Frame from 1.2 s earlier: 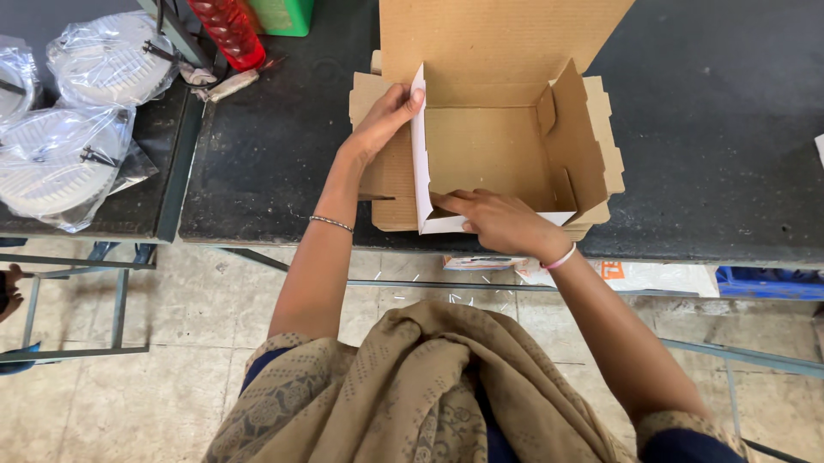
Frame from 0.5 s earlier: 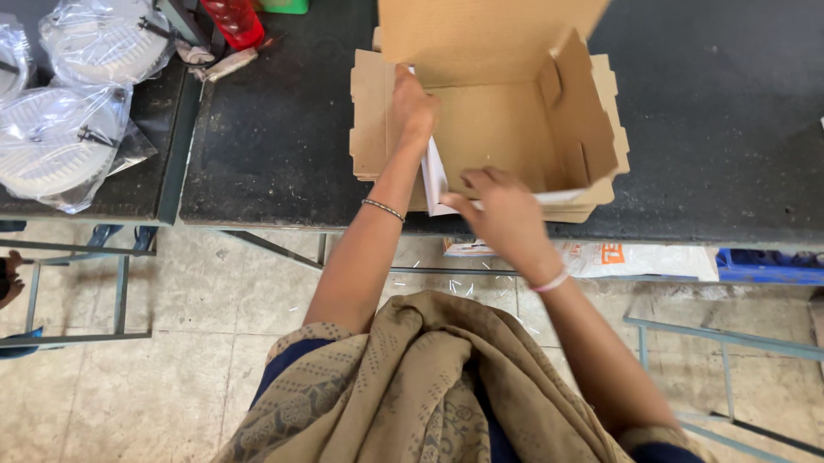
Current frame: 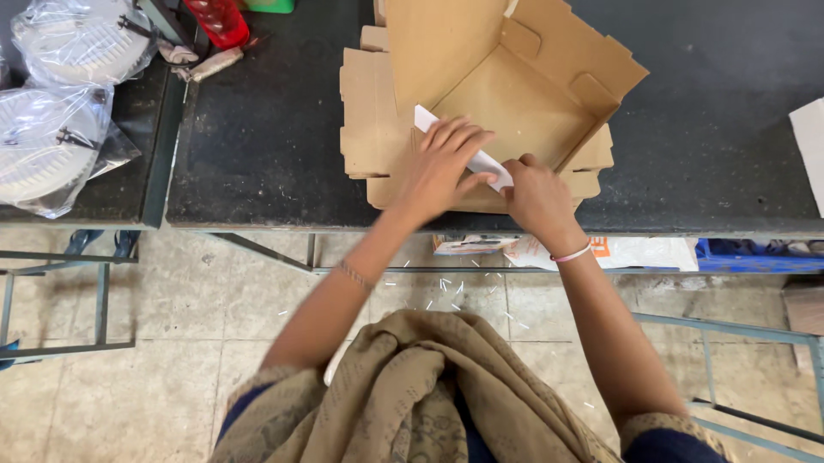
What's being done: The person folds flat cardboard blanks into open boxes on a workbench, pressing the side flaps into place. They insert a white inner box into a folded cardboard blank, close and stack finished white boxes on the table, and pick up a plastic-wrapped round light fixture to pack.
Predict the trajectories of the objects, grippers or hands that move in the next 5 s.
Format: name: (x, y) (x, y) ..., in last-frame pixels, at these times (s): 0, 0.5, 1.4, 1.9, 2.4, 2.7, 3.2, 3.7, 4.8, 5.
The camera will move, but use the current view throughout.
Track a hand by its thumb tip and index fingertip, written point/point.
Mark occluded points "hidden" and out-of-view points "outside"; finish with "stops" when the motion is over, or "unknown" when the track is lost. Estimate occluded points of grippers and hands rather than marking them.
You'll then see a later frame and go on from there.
brown cardboard box with white sides and open lid: (511, 111) (513, 105) (483, 109) (482, 102) (472, 96) (475, 93) (469, 97) (499, 110) (513, 76) (484, 76)
plastic-wrapped round white light fixture: (39, 147) (39, 147) (39, 147) (39, 147) (39, 147) (39, 147) (39, 147) (39, 147) (39, 147) (71, 136)
left hand: (486, 173)/(476, 136) (450, 164)/(447, 147) (410, 137)/(423, 121) (499, 194)/(471, 163) (472, 155)/(454, 132) (470, 147)/(471, 108) (494, 163)/(477, 162) (471, 202)/(486, 145) (129, 149)/(69, 159) (2, 145)/outside
right hand: (504, 191)/(504, 174) (485, 194)/(482, 175) (576, 148)/(555, 135) (563, 161)/(548, 139) (548, 135)/(528, 109) (546, 129)/(517, 97) (511, 166)/(513, 145) (533, 174)/(535, 158) (538, 119)/(539, 112) (478, 118)/(476, 105)

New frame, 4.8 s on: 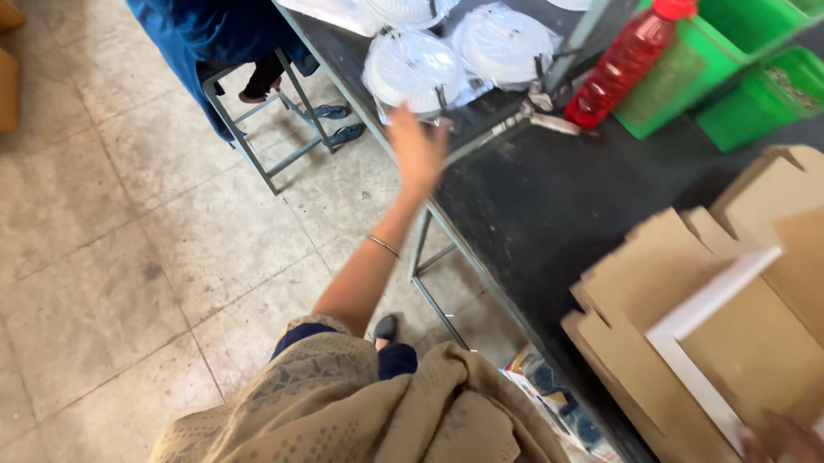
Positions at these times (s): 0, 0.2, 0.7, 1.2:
plastic-wrapped round white light fixture: (412, 73) (420, 79) (417, 105) (526, 185)
left hand: (447, 122)/(416, 97) (388, 52)/(353, 54) (397, 96)/(385, 79) (506, 180)/(497, 141)
right hand: (748, 409)/(755, 405) (705, 358)/(716, 347) (461, 134)/(474, 134) (536, 206)/(567, 208)

